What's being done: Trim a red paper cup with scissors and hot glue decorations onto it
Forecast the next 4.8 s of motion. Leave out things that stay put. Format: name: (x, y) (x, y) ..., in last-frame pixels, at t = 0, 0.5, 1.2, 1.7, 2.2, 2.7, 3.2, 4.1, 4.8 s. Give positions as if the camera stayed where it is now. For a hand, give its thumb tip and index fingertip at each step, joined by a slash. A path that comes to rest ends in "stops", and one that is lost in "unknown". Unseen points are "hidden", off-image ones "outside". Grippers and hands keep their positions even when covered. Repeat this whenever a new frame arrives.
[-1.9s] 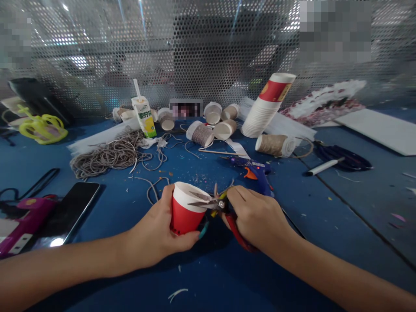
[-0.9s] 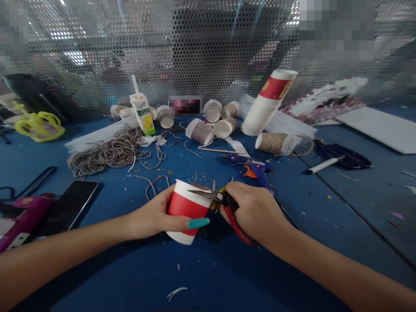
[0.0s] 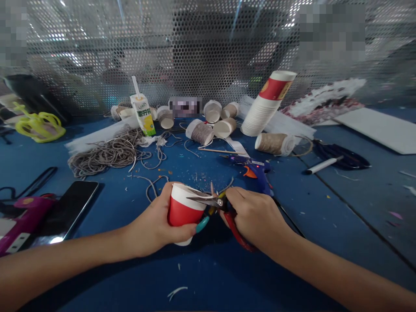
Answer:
red paper cup: (187, 212) (188, 212) (191, 214) (186, 204) (184, 205) (186, 210) (188, 213) (152, 160) (170, 173)
red and yellow scissors: (224, 206) (225, 211) (223, 213) (222, 198) (221, 201) (222, 206) (224, 212) (205, 189) (207, 175)
left hand: (199, 226)/(191, 192) (202, 232)/(194, 195) (204, 238)/(194, 193) (202, 219)/(192, 182) (200, 217)/(184, 185) (199, 229)/(187, 187) (200, 241)/(186, 185) (163, 161)/(147, 149) (175, 184)/(160, 156)
right hand: (237, 199)/(227, 203) (240, 202)/(229, 209) (237, 202)/(229, 209) (219, 198)/(226, 193) (234, 192)/(228, 190) (233, 197)/(229, 199) (234, 200)/(229, 207) (210, 178)/(218, 177) (193, 104)/(204, 103)

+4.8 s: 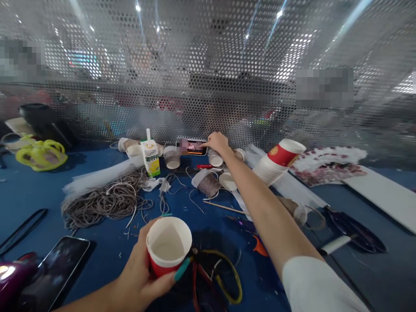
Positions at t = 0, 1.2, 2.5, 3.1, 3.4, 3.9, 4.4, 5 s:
red paper cup: (169, 248) (176, 258) (172, 242) (170, 245) (171, 253) (182, 284) (181, 282) (183, 291)
red and yellow scissors: (209, 273) (209, 273) (202, 292) (228, 254) (231, 281) (219, 275) (220, 282) (223, 295)
left hand: (174, 267)/(160, 220) (180, 280)/(166, 226) (177, 249)/(163, 209) (172, 249)/(168, 221) (176, 258)/(171, 231) outside/(183, 241) outside/(177, 237) outside/(173, 234)
right hand: (198, 145)/(208, 144) (197, 151)/(209, 146) (209, 301)/(212, 272) (222, 248)/(222, 240) (216, 273)/(228, 258) (223, 267)/(222, 252) (231, 274)/(227, 267) (234, 280)/(225, 275)

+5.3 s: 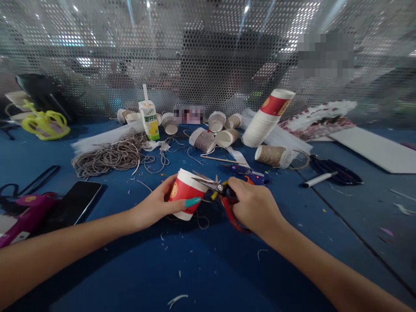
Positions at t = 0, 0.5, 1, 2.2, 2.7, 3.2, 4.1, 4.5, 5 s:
red paper cup: (188, 194) (187, 203) (187, 204) (186, 206) (186, 207) (186, 209) (186, 201) (181, 187) (182, 194)
red and yellow scissors: (224, 192) (219, 200) (220, 200) (220, 200) (221, 200) (220, 202) (225, 194) (233, 193) (244, 184)
left hand: (192, 201)/(190, 180) (197, 215)/(192, 187) (196, 217)/(191, 188) (199, 221)/(195, 189) (201, 220)/(194, 192) (198, 226)/(195, 192) (196, 217)/(189, 187) (190, 208)/(182, 173) (192, 205)/(184, 179)
right hand: (231, 192)/(225, 192) (214, 200)/(221, 192) (222, 195)/(222, 193) (215, 201)/(221, 192) (231, 195)/(226, 197) (227, 198)/(225, 201) (218, 194)/(229, 200) (220, 191)/(226, 214) (221, 181)/(226, 190)

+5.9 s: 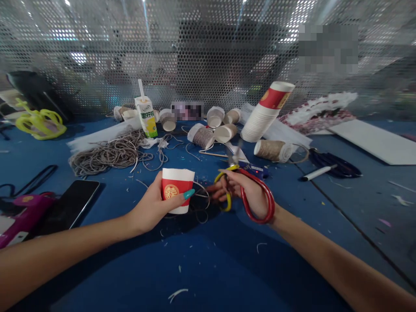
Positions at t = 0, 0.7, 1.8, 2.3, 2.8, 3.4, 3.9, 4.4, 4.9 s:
red paper cup: (177, 190) (176, 189) (186, 204) (180, 190) (184, 197) stops
red and yellow scissors: (239, 179) (256, 171) (249, 177) (222, 190) (217, 197) (219, 196) (218, 197) (218, 201) (218, 203)
thin white paper strip: (202, 191) (190, 154) stops
left hand: (188, 192)/(179, 175) (188, 190)/(179, 175) (192, 214)/(191, 185) (189, 200)/(181, 179) (192, 214)/(190, 181) (194, 212)/(190, 182) (194, 214)/(192, 182) (195, 216)/(193, 185) (195, 219)/(194, 185)
right hand: (223, 167)/(220, 186) (241, 153)/(239, 179) (235, 159)/(233, 182) (220, 190)/(221, 183) (213, 197)/(216, 193) (216, 198)/(223, 198) (217, 199)/(221, 193) (220, 200)/(222, 200) (215, 204)/(218, 199)

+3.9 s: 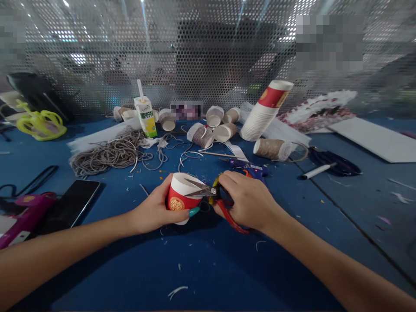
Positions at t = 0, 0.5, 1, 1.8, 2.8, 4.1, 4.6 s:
right hand: (217, 198)/(220, 192) (219, 199)/(222, 199) (214, 202)/(218, 198) (217, 197)/(222, 194) (210, 207)/(219, 198) (213, 196)/(220, 187) (223, 193)/(224, 190)

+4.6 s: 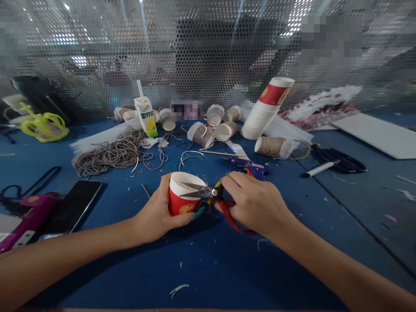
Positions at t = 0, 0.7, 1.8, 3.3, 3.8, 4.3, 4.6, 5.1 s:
right hand: (223, 192)/(224, 189) (217, 196)/(219, 185) (229, 192)/(226, 193) (210, 201)/(220, 189) (209, 202)/(220, 187) (209, 202)/(221, 194) (223, 196)/(224, 196) (209, 199)/(223, 188)

